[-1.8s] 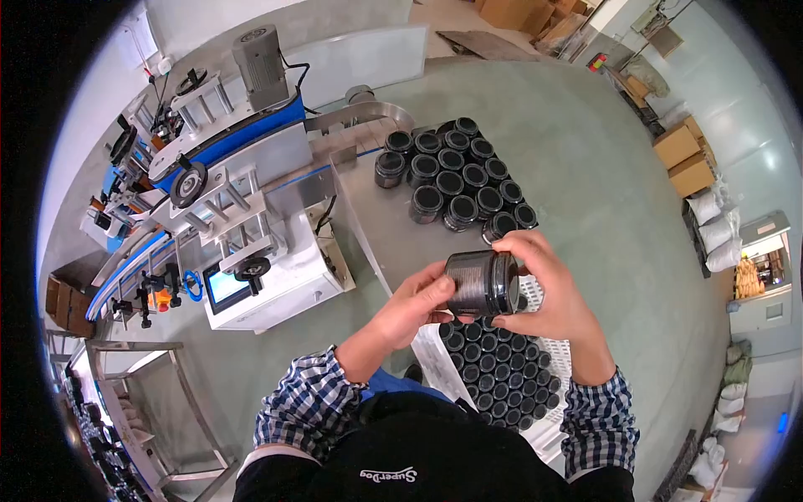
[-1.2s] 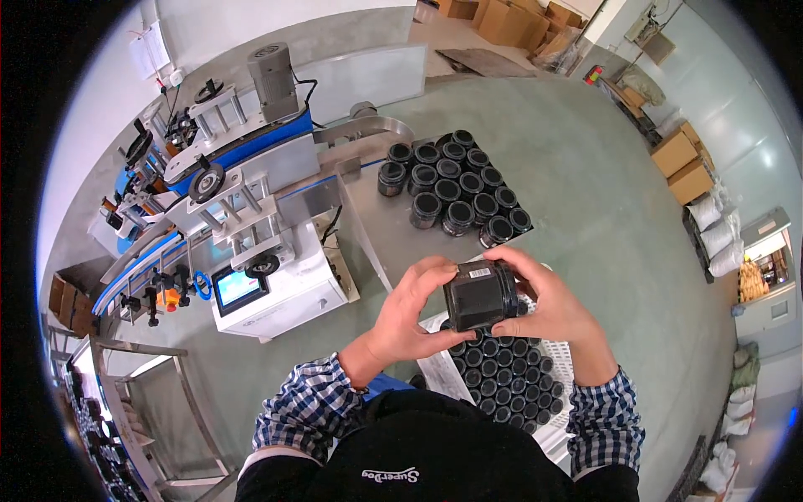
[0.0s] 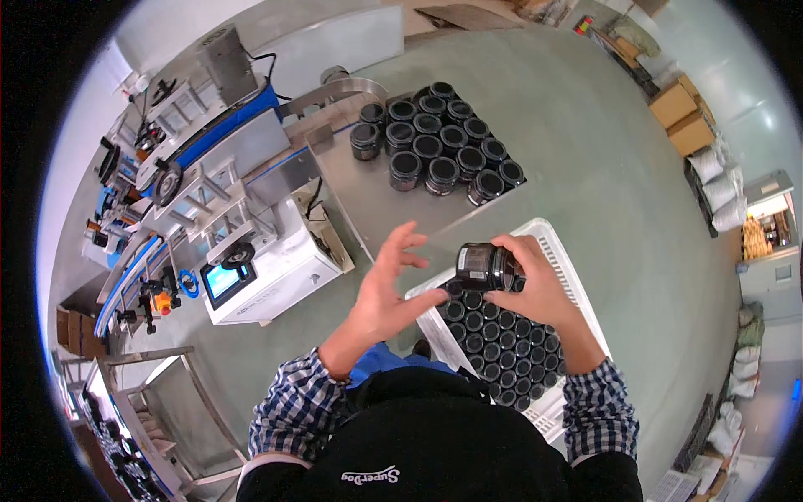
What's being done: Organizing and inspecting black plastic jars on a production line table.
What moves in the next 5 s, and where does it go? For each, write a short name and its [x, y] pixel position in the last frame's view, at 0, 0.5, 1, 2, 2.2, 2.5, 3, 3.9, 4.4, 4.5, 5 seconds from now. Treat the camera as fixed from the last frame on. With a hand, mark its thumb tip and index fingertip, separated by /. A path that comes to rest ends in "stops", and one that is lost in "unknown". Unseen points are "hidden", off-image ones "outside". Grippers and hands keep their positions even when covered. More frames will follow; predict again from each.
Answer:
black plastic jar: [487, 267] [465, 288] stops
black plastic jar: [442, 174] [442, 174] [442, 174] [428, 194] [426, 184] [434, 177] [459, 206] [487, 280] hidden hidden hidden
black plastic jar: [404, 169] [404, 169] [404, 169] [404, 169] [404, 169] [404, 169] [404, 169] [404, 169] [407, 166] [404, 170] [422, 184]
left hand: [439, 293]/[422, 230] [384, 299]/[380, 280] [380, 258]/[377, 243] [410, 226]/[386, 166] [396, 197]/[396, 160] [365, 166]/[429, 173] [399, 193]/[455, 208] [373, 253]/[381, 257] [364, 247]/[376, 251] [355, 251]/[368, 255] [388, 212]/[393, 193]
right hand: [492, 300]/[495, 244] [459, 296]/[481, 280] [468, 262]/[477, 257] [436, 203]/[437, 153] [422, 165]/[432, 146] [426, 174]/[421, 118] [472, 231]/[446, 164] [478, 282]/[498, 270] [418, 183]/[415, 151] [414, 185]/[405, 152] [450, 217]/[436, 154]

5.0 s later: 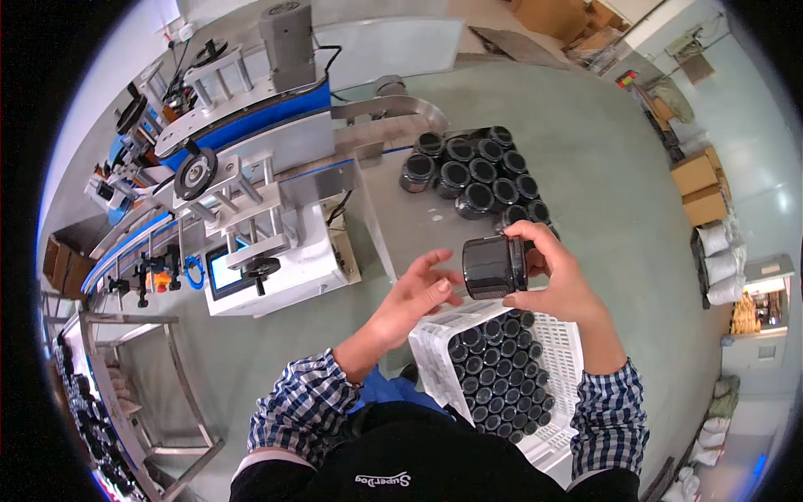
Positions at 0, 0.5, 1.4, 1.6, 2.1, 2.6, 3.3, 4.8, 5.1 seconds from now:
black plastic jar: [494, 266] [535, 300] [536, 324] [523, 318] [547, 335] [513, 314] stops
black plastic jar: [530, 249] [530, 249] [530, 249] [530, 249] [530, 249] [530, 249] [530, 249] [572, 337] [596, 342]
left hand: [452, 284]/[449, 253] [490, 275]/[525, 270] [487, 280]/[543, 365] [498, 295]/[534, 361] [496, 302]/[513, 327] [410, 316]/[423, 325] [428, 308]/[439, 316] [553, 377]/[549, 292] [569, 378]/[570, 301]
right hand: [510, 302]/[512, 235] [565, 335]/[563, 242] [539, 328]/[541, 273] [515, 316]/[535, 278] [552, 330]/[557, 307] [513, 313]/[529, 315] [528, 262]/[542, 242] [585, 345]/[584, 292] [606, 362]/[606, 301]

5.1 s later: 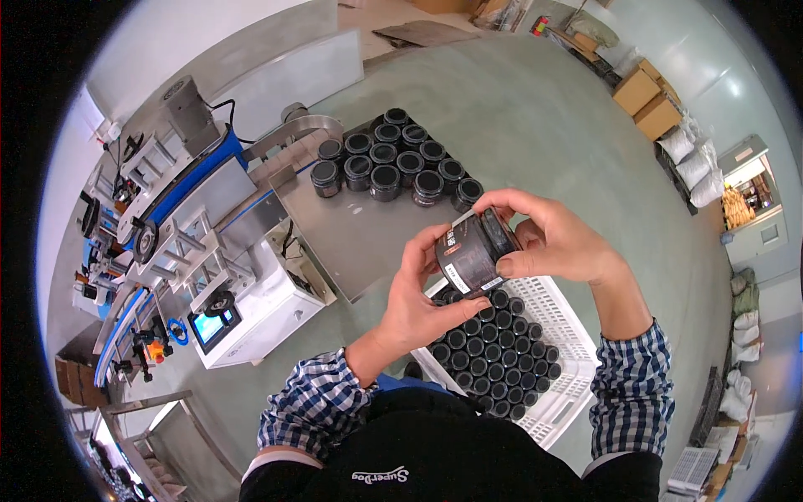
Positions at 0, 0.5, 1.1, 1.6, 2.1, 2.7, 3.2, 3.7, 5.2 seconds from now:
black plastic jar: [476, 252] [520, 261] [491, 273] [486, 268] stops
black plastic jar: [468, 193] [468, 193] [468, 193] [468, 193] [440, 200] [409, 258] [458, 276] [512, 291] hidden
black plastic jar: [428, 187] [428, 187] [428, 187] [428, 187] [428, 187] [428, 187] [428, 187] [428, 187] [411, 221]
left hand: [488, 307]/[451, 227] [462, 304]/[453, 260] [376, 330]/[371, 314] [393, 320]/[389, 304] [380, 290]/[385, 281] [426, 307]/[399, 226] [462, 325]/[431, 245] [414, 346]/[412, 334] [368, 312]/[372, 305]
right hand: [502, 270]/[483, 211] [515, 272]/[527, 252] [479, 272]/[497, 267] [469, 205]/[480, 181] [453, 220]/[453, 181] [460, 295]/[426, 215] [492, 308]/[473, 239] [505, 294]/[526, 289] [420, 232]/[413, 201]

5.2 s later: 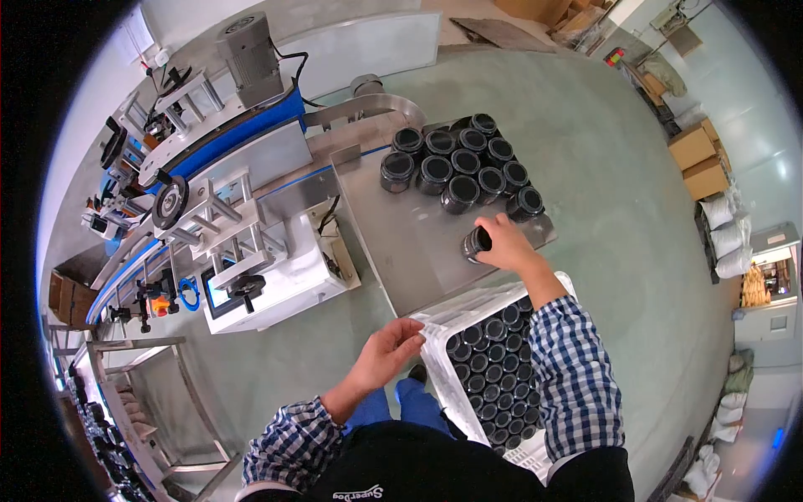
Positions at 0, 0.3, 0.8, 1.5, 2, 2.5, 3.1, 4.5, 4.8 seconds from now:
black plastic jar: [478, 245] [471, 257] [487, 303] [554, 320] [525, 332] [525, 325] stops
black plastic jar: [526, 203] [526, 203] [526, 203] [526, 203] [526, 203] [526, 203] [522, 214] [473, 395] [515, 366]
left hand: [421, 339]/[423, 329] [432, 329]/[412, 272] [484, 352]/[454, 253] [522, 356]/[515, 296] [447, 361]/[450, 350] [454, 357]/[455, 347] [418, 354]/[419, 343] [482, 392]/[431, 317] [494, 384]/[473, 297]
right hand: [485, 258]/[485, 223] [485, 262]/[483, 231] [518, 316]/[506, 246] [563, 342]/[570, 295] [519, 332]/[535, 336] [529, 314]/[539, 311] [522, 228]/[527, 198] [527, 391]/[499, 329] [540, 381]/[534, 320]

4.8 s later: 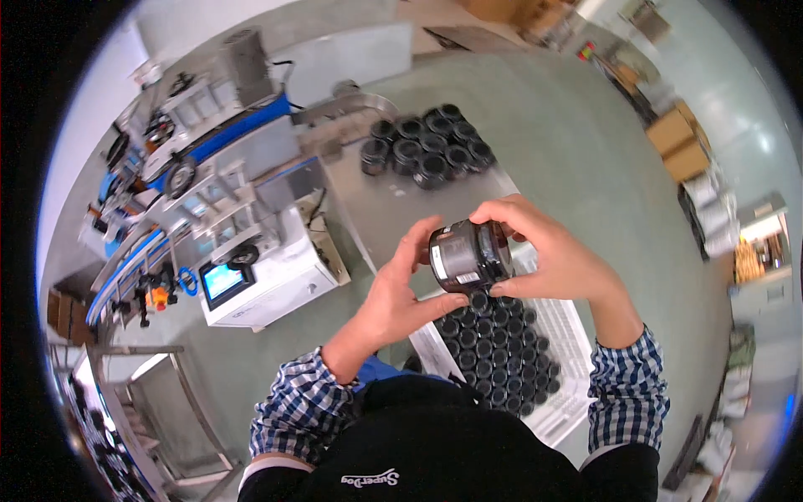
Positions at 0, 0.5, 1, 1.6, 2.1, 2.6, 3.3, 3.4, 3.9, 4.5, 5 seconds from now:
black plastic jar: [469, 256] [507, 328] [488, 313] [493, 307] stops
black plastic jar: [457, 159] [457, 159] [457, 159] [457, 159] [462, 158] [458, 203] [397, 248] [390, 257] [352, 274] [448, 304] [487, 330]
left hand: [463, 302]/[433, 218] [435, 320]/[433, 295] [412, 328]/[410, 311] [415, 319]/[414, 301] [385, 315]/[380, 299] [414, 287]/[413, 271] [372, 275]/[377, 216] [340, 260]/[392, 235] [294, 258]/[405, 290] [389, 278]/[435, 302] [390, 321]/[398, 329]
right hand: [503, 289]/[484, 223] [499, 330]/[516, 323] [487, 312]/[501, 315] [507, 279]/[512, 275] [462, 175]/[458, 149] [471, 224]/[467, 186] [406, 233]/[400, 188] [385, 238]/[374, 185] [336, 289]/[321, 211] [465, 325]/[447, 269] [481, 331]/[499, 330]

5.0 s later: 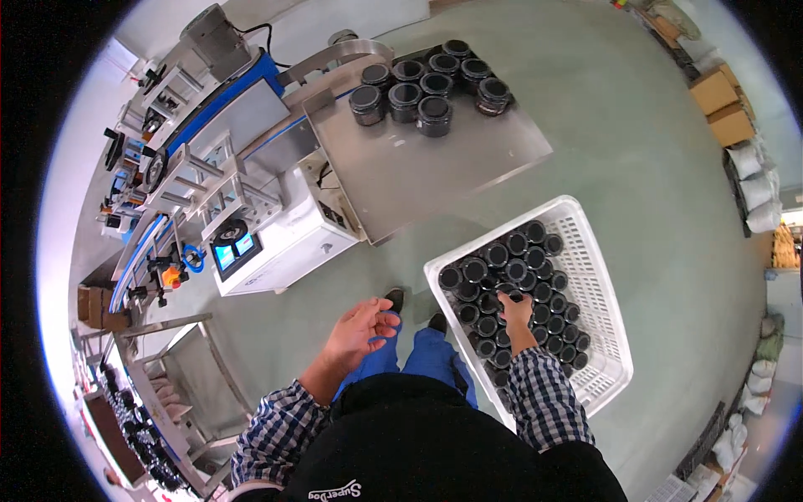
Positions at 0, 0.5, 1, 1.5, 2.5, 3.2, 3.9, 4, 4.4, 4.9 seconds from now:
black plastic jar: [507, 295] [485, 291] hidden hidden hidden hidden hidden hidden hidden hidden
left hand: [378, 300]/[390, 306] [351, 310]/[366, 312] [335, 299]/[355, 300] [305, 317]/[310, 316] [331, 365]/[333, 365] [321, 374]/[314, 363] [320, 377]/[315, 364] [322, 378]/[317, 366] [321, 382]/[319, 371] [311, 361]/[310, 351]
right hand: [500, 296]/[521, 294] [493, 274]/[495, 277] [438, 212]/[451, 188] [383, 191]/[390, 167] [367, 208]/[373, 190] [351, 224]/[357, 211] [360, 242]/[368, 234] [382, 242]/[390, 234] [469, 256]/[470, 257] [485, 172]/[497, 162]

